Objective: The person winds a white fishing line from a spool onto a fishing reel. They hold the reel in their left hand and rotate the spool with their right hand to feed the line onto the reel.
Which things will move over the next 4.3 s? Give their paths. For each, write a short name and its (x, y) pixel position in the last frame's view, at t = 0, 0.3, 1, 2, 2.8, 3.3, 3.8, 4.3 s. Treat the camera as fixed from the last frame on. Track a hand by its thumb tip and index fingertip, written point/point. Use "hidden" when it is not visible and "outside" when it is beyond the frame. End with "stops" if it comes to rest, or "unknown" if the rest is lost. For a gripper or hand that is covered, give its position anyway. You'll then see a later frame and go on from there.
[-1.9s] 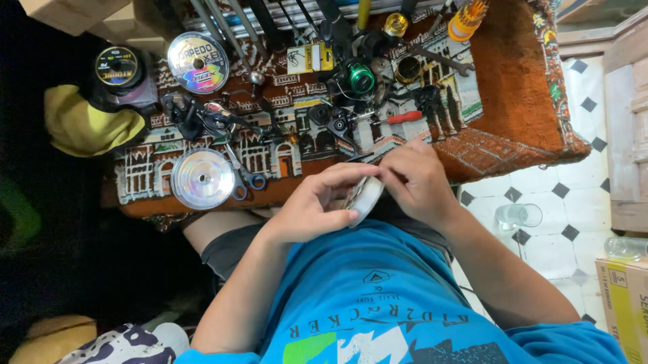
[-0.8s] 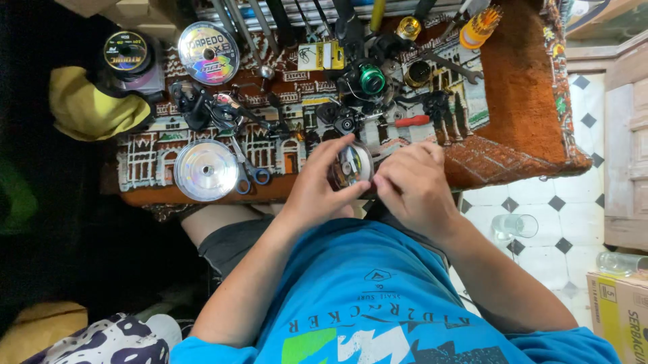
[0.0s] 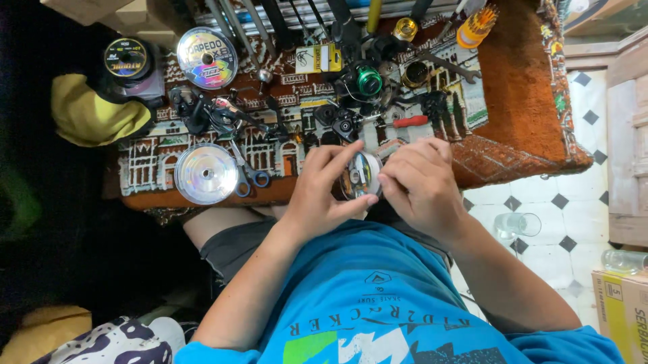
white fishing line spool: (359, 176) (349, 168) (368, 207) (385, 204) (382, 196) (363, 182) (350, 163) (351, 170)
left hand: (376, 201)/(362, 140) (345, 174)/(333, 139) (365, 237)/(379, 181) (388, 239)/(389, 166) (385, 239)/(386, 158) (369, 214)/(361, 148) (361, 191)/(335, 136) (359, 206)/(345, 146)
right hand: (375, 173)/(381, 178) (364, 198)/(369, 204) (392, 176)/(389, 188) (389, 158)/(391, 166) (383, 153)/(387, 155) (381, 185)/(386, 182) (352, 207)/(357, 207) (357, 189)/(363, 189)

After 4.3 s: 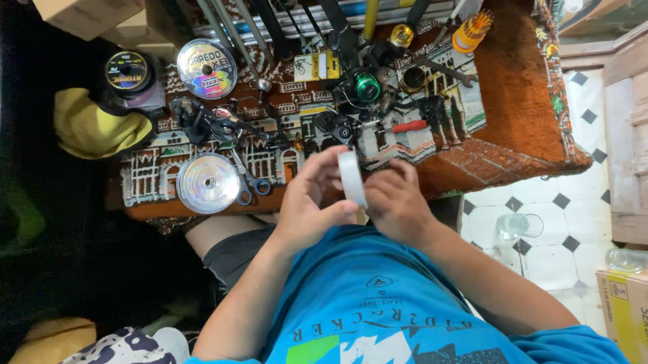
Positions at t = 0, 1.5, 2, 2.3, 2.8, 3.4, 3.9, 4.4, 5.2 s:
white fishing line spool: (352, 179) (338, 176) (364, 209) (344, 181) (370, 211) (355, 181) (359, 184) (373, 212) (363, 200)
left hand: (361, 214)/(346, 155) (338, 194)/(333, 147) (366, 244)/(365, 179) (348, 209)/(337, 152) (369, 237)/(370, 180) (362, 208)/(348, 150) (365, 216)/(351, 150) (370, 245)/(370, 176) (367, 231)/(365, 167)
right hand: (359, 197)/(365, 197) (346, 197)/(356, 201) (366, 164)/(369, 164) (346, 202)/(353, 201) (373, 159)/(373, 162) (367, 200)/(367, 200) (348, 208)/(355, 204) (379, 167)/(383, 169) (367, 174)/(370, 177)

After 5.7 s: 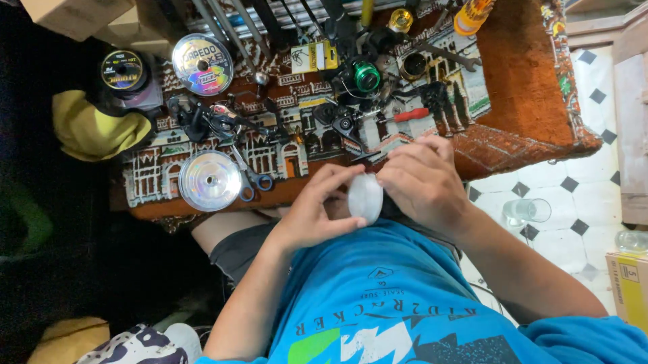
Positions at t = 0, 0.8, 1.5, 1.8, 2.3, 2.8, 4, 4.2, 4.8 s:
white fishing line spool: (364, 199) (367, 206) (370, 202) (351, 192) (364, 198) (342, 169) (344, 169) (348, 171) (339, 160)
left hand: (366, 226)/(362, 166) (365, 230)/(366, 176) (371, 228)/(366, 171) (350, 217)/(353, 158) (365, 219)/(360, 167) (352, 186)/(328, 144) (346, 192)/(336, 143) (354, 188)/(335, 143) (345, 180)/(326, 136)
right hand: (375, 179)/(377, 176) (376, 159)/(380, 160) (403, 147)/(404, 161) (371, 165)/(377, 173) (371, 162)/(378, 162) (348, 214)/(353, 213) (349, 199)/(358, 199) (353, 215)/(359, 216) (345, 213)/(354, 214)

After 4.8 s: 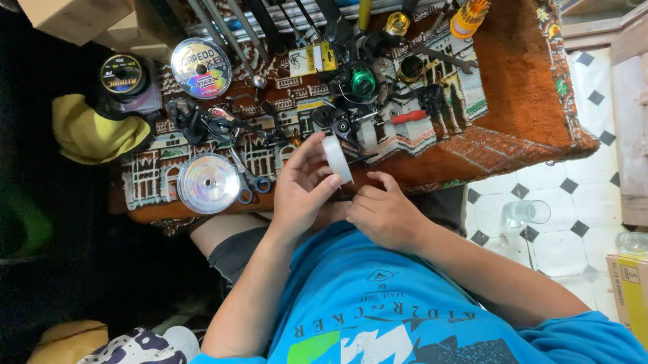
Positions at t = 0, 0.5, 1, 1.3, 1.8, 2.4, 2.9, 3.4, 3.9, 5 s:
white fishing line spool: (337, 160) (346, 181) (360, 198) (331, 164) (362, 203) (366, 198) (355, 176) (365, 199) (359, 186) (345, 171)
left hand: (343, 179)/(324, 135) (344, 205)/(345, 148) (359, 213)/(357, 166) (329, 183)/(322, 139) (357, 229)/(364, 171) (366, 225)/(361, 162) (364, 201)/(344, 143) (365, 231)/(361, 161) (364, 214)/(351, 151) (348, 191)/(336, 144)
right hand: (343, 212)/(352, 214) (354, 178)/(368, 181) (368, 162)/(375, 163) (341, 207)/(351, 208) (368, 156)/(377, 153) (371, 163)/(378, 164) (352, 218)/(355, 215) (364, 148)/(365, 156) (372, 178)/(375, 176) (346, 207)/(353, 207)

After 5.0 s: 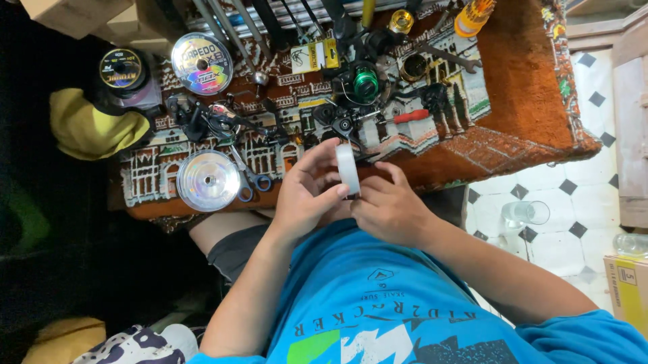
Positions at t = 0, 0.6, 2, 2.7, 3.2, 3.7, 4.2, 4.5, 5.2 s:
white fishing line spool: (347, 170) (352, 177) (350, 185) (349, 183) (367, 197) (349, 173) (344, 167) (356, 182) (357, 190)
left hand: (350, 190)/(338, 143) (356, 205)/(345, 146) (352, 211)/(351, 151) (340, 205)/(346, 147) (364, 214)/(365, 169) (358, 190)/(337, 147) (348, 184)/(335, 145) (361, 197)/(348, 156) (360, 204)/(355, 162)
right hand: (348, 207)/(355, 206) (352, 187)/(360, 186) (358, 169)/(364, 168) (358, 172)/(368, 170) (378, 158)/(382, 164) (359, 196)/(361, 200) (344, 208)/(351, 207) (366, 169)/(373, 170) (364, 172)/(369, 171)

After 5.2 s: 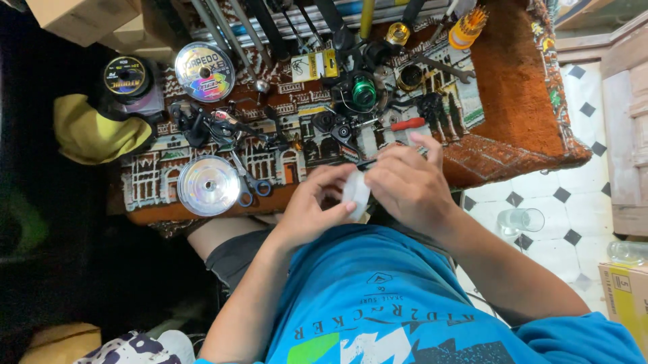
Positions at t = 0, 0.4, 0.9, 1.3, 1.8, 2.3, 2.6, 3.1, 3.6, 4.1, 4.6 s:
white fishing line spool: (355, 194) (335, 172) (346, 206) (344, 175) (343, 178) (359, 208) (341, 174) (335, 172) (360, 192) (344, 175) (340, 177)
left hand: (358, 208)/(353, 167) (331, 183)/(331, 147) (331, 220)/(355, 170) (356, 193)/(330, 150) (336, 187)/(341, 151) (351, 227)/(364, 179) (350, 188)/(328, 149) (320, 181)/(336, 148) (363, 207)/(355, 172) (354, 188)/(334, 153) (325, 181)/(340, 151)
right hand: (362, 176)/(367, 175) (343, 210)/(355, 212) (367, 174)/(374, 174) (352, 207)/(360, 207) (348, 205)/(357, 202) (367, 170)/(373, 168) (345, 216)/(353, 218) (349, 194)/(360, 195) (363, 177)/(368, 175) (347, 215)/(354, 216) (348, 201)/(357, 202)

